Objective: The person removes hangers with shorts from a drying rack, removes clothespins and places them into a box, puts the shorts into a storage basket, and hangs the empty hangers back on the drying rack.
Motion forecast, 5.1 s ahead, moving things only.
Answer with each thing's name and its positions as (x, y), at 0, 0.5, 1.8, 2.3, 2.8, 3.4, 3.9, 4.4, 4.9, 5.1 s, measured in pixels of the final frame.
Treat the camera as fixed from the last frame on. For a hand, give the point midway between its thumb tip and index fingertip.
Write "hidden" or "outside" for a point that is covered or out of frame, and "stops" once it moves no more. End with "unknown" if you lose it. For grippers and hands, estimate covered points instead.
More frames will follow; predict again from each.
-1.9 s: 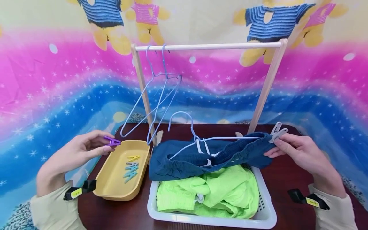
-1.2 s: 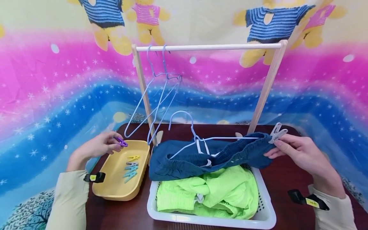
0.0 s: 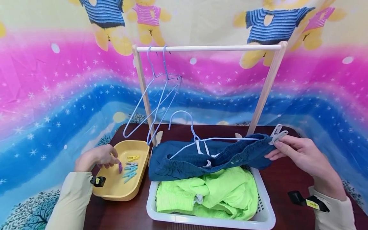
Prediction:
light blue wire hanger: (198, 141) (198, 141) (198, 141) (200, 141) (192, 132) (196, 140) stops
dark teal shorts with white drawstring: (210, 159) (210, 159) (211, 159) (219, 158) (225, 161) (190, 154) (183, 154) stops
left hand: (120, 161) (123, 147) (185, 139) (224, 136) (256, 129) (283, 130) (285, 130) (288, 137) (285, 137) (284, 137)

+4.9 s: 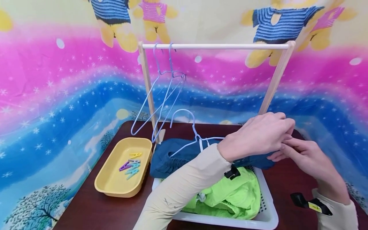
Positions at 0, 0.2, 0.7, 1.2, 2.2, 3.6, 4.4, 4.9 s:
light gray clothespin: hidden hidden (285, 137) (291, 135) (282, 150) (213, 151) (153, 157) (137, 163)
light blue wire hanger: (199, 139) (199, 140) (200, 139) (202, 139) (200, 139) (209, 138) (204, 139) (201, 139)
dark teal shorts with white drawstring: (187, 152) (187, 152) (189, 153) (190, 152) (180, 152) (223, 158) (217, 157) (214, 157)
left hand: (291, 138) (291, 138) (294, 135) (298, 131) (295, 142) (213, 149) (156, 155) (141, 161)

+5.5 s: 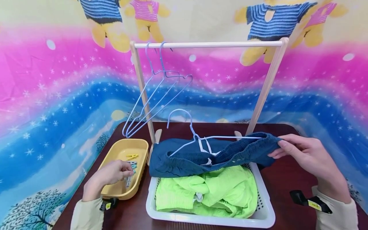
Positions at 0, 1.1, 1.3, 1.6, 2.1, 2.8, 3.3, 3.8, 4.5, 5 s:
light blue wire hanger: hidden (197, 138) (197, 138) (197, 138) (199, 132) (192, 133) (182, 130) (173, 128) (199, 141) (221, 128)
dark teal shorts with white drawstring: hidden (210, 156) (211, 156) (211, 157) (216, 154) (217, 154) (214, 152) (211, 154) (228, 170) (220, 171)
left hand: (134, 176) (143, 159) (155, 162) (167, 167) (173, 155) (191, 143) (180, 139) (174, 138) (196, 149) (180, 157)

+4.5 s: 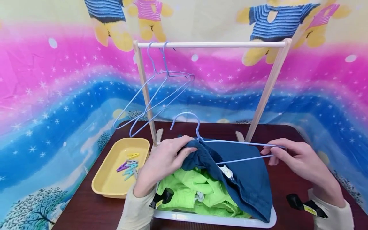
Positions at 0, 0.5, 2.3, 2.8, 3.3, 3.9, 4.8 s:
light blue wire hanger: (201, 141) (223, 128) hidden hidden (261, 60) (249, 58) (240, 73)
dark teal shorts with white drawstring: (230, 169) (221, 171) (207, 178) stops
left hand: (198, 148) (182, 156) (146, 126) (144, 109) (147, 99) stops
right hand: (274, 150) (301, 143) unknown

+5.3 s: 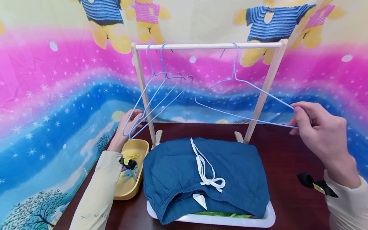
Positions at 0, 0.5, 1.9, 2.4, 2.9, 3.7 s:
left hand: (144, 114) (148, 133) (163, 154) (167, 147) (179, 148) (185, 188)
right hand: (295, 108) (294, 119) (248, 153) (248, 150) (243, 150) (235, 180)

